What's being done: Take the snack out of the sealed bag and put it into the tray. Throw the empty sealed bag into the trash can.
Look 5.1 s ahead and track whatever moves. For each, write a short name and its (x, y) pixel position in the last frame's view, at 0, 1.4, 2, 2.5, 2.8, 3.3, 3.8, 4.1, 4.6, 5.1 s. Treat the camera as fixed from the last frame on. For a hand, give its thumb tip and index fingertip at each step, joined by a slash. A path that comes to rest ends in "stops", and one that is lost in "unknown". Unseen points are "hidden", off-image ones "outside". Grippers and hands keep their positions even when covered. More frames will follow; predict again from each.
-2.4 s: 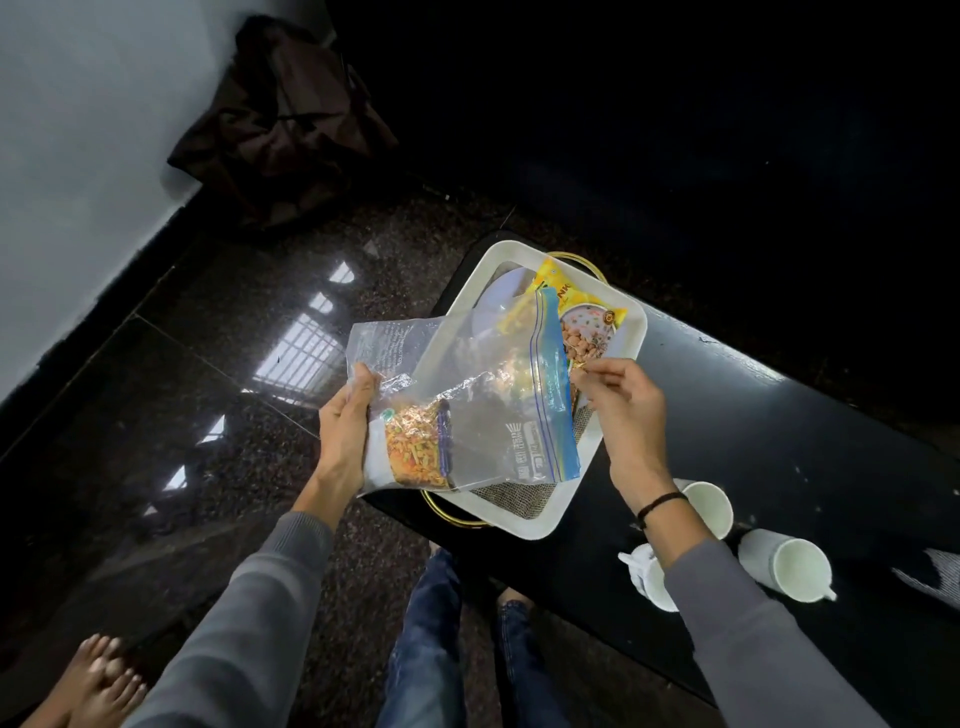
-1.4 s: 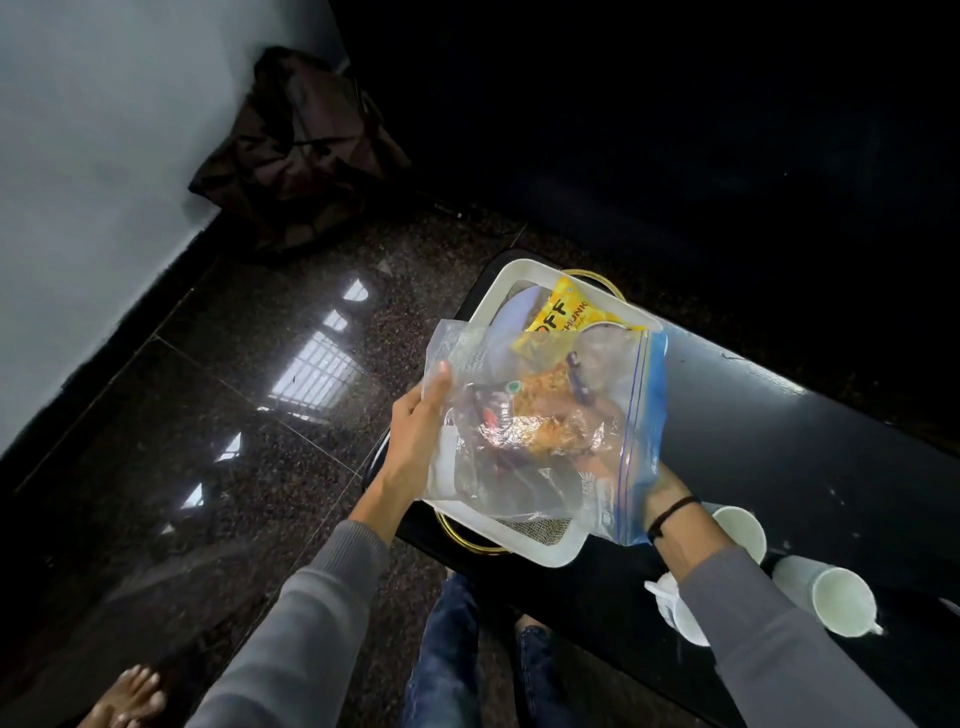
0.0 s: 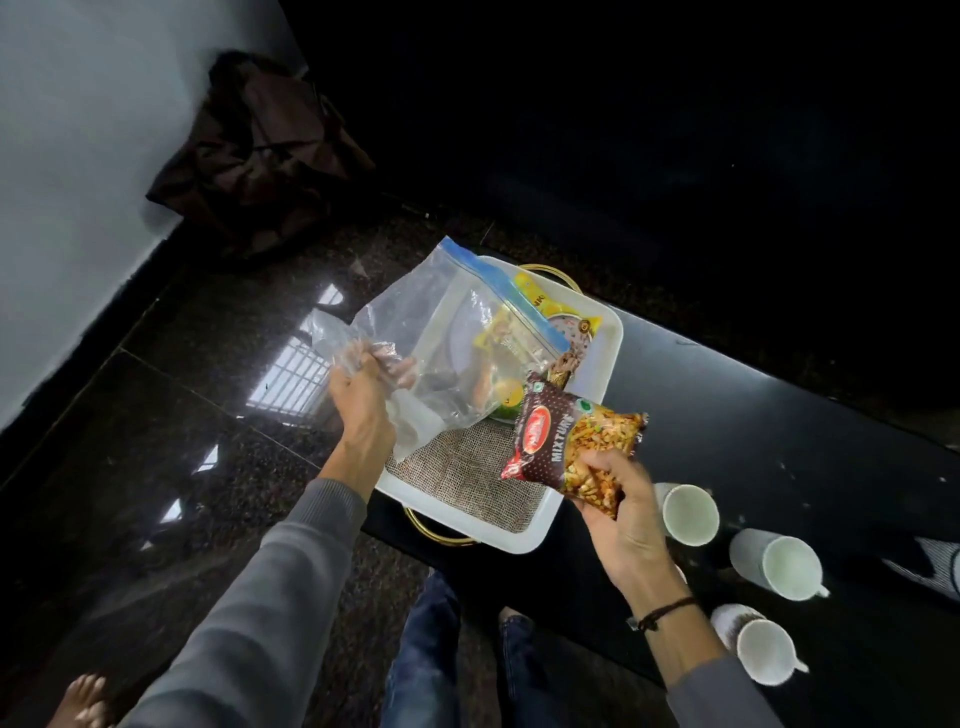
clear zip bag with blue seal: (442, 345) (483, 293) (630, 371) (830, 555) (922, 557) outside outside outside outside outside
brown Mixture snack packet: (574, 444) (488, 467) stops
left hand: (370, 354)/(381, 350) (410, 286)/(418, 278) (555, 321)/(545, 307) (815, 522)/(765, 465) (872, 532)/(732, 398) (925, 460)/(946, 460) outside outside outside outside
right hand: (578, 460)/(579, 438) (569, 351)/(616, 341) (691, 359)/(700, 283) (766, 453)/(806, 432) (845, 497)/(882, 461) outside/(951, 502) outside outside outside outside

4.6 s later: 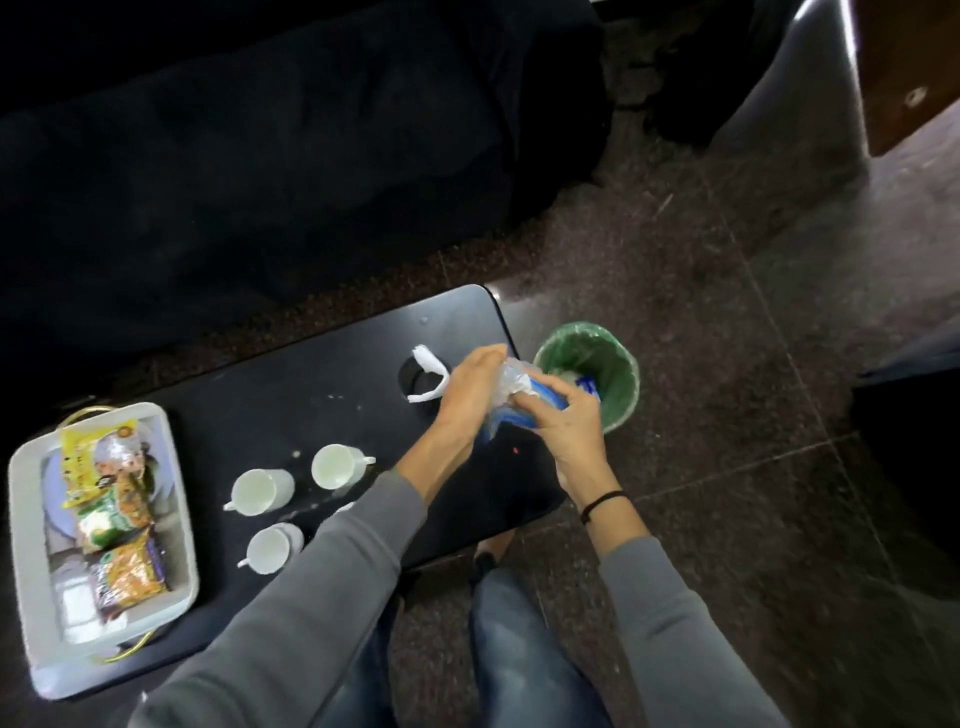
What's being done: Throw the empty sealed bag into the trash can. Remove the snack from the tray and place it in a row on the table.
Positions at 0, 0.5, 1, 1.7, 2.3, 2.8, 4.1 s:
clear zip bag with blue seal: (519, 395) (598, 370) (595, 360) (557, 382) hidden hidden hidden
yellow Zoff soya chunks packet: (105, 458) (105, 458) (105, 458) (105, 458) (105, 458) (105, 458) (40, 450)
left hand: (498, 351)/(513, 351) (550, 379)/(560, 380) (556, 377)/(567, 380) (481, 415)/(492, 417) (204, 496)/(217, 493) (85, 512)/(96, 508) outside
right hand: (513, 396)/(522, 378) (603, 381)/(614, 361) (598, 389)/(599, 380) (494, 435)/(493, 432) (227, 507)/(226, 502) (117, 512)/(114, 509) (88, 468)/(111, 407)

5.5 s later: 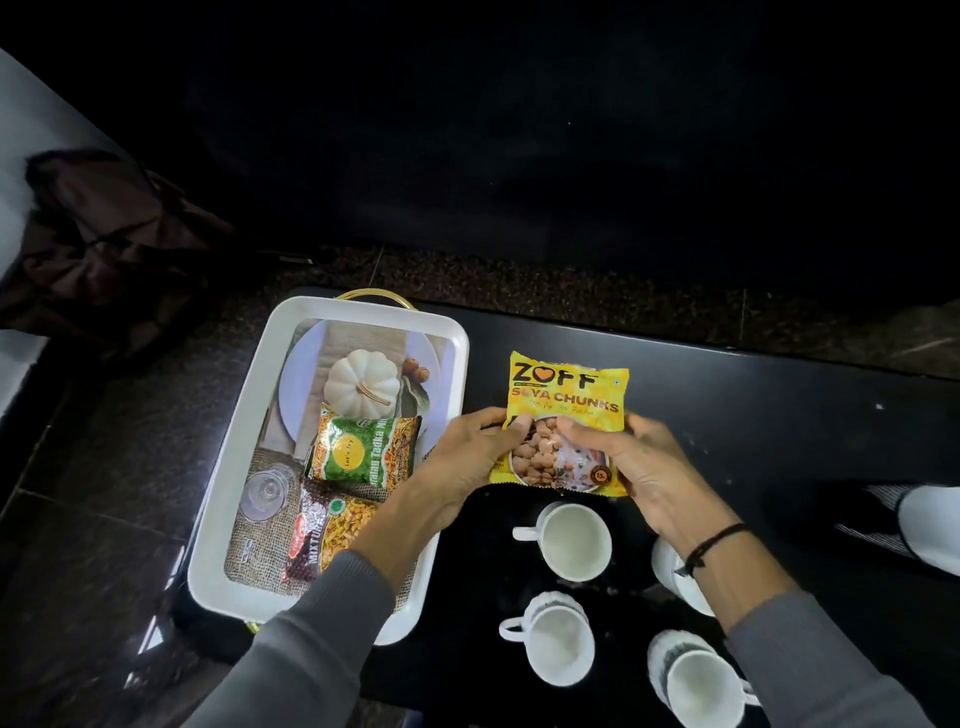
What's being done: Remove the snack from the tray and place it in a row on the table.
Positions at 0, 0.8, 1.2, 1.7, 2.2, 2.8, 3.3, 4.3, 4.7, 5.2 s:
yellow Zoff soya chunks packet: (562, 425) (546, 386) stops
green snack packet: (363, 452) (363, 452) (363, 452) (363, 452) (372, 440) (327, 407) (411, 414) (645, 402) (649, 401) (639, 393)
left hand: (533, 421)/(533, 425) (503, 400)/(517, 348) (517, 414)/(535, 360) (450, 402)/(455, 351) (341, 445)/(313, 432) (307, 401)/(318, 390) (378, 368)/(397, 385) (634, 404)/(611, 369) (632, 405)/(640, 371) (490, 421)/(496, 399)
right hand: (552, 429)/(568, 418) (579, 387)/(592, 371) (563, 400)/(567, 387) (462, 395)/(467, 393) (367, 445)/(403, 404) (303, 440)/(333, 410) (428, 423)/(415, 433) (655, 406)/(663, 398) (663, 403)/(682, 399) (491, 418)/(500, 418)

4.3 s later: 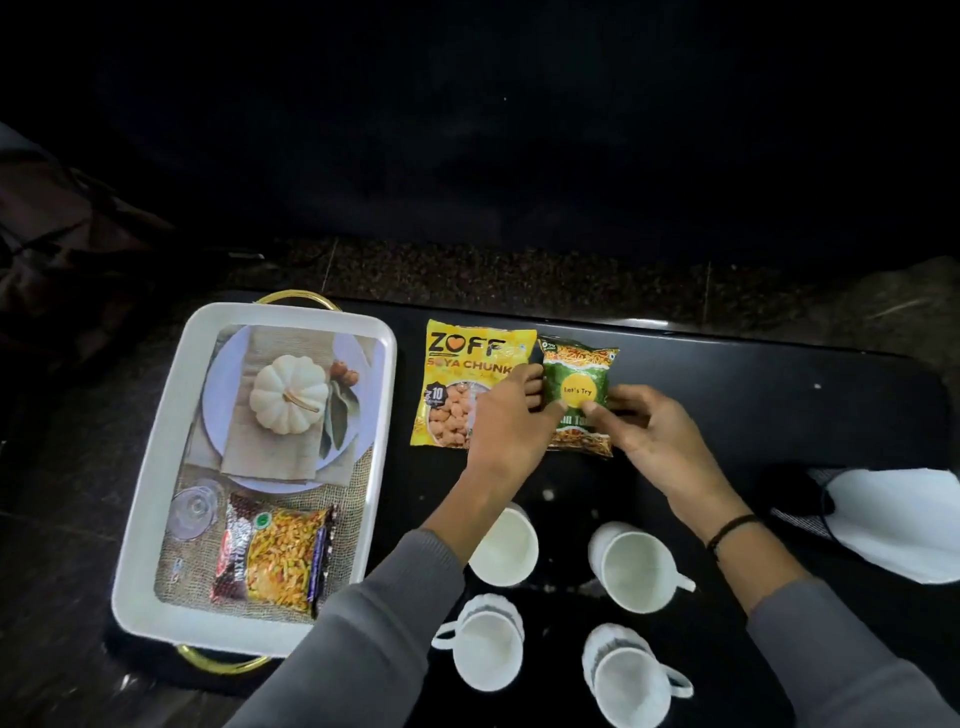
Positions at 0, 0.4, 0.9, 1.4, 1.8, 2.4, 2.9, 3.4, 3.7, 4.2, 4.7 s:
brown Mixture snack packet: (273, 554) (273, 554) (273, 554) (269, 559) (240, 522) (328, 471) (462, 457) (643, 398) (688, 414) stops
left hand: (562, 401)/(542, 364) (559, 403)/(568, 366) (406, 429)/(412, 406) (222, 505)/(217, 512) (201, 474)/(217, 483) (249, 406)/(263, 426) (505, 377)/(490, 390) (646, 373)/(622, 388) (673, 403)/(661, 396) (651, 421)/(664, 370) (664, 422)/(665, 387)
right hand: (584, 402)/(599, 391) (593, 398)/(616, 391) (408, 426)/(419, 425) (265, 530)/(309, 502) (228, 482)/(263, 478) (400, 408)/(405, 424) (469, 442)/(468, 406) (642, 400)/(637, 393) (697, 399)/(688, 413) (694, 428)/(717, 399) (681, 419)/(693, 402)

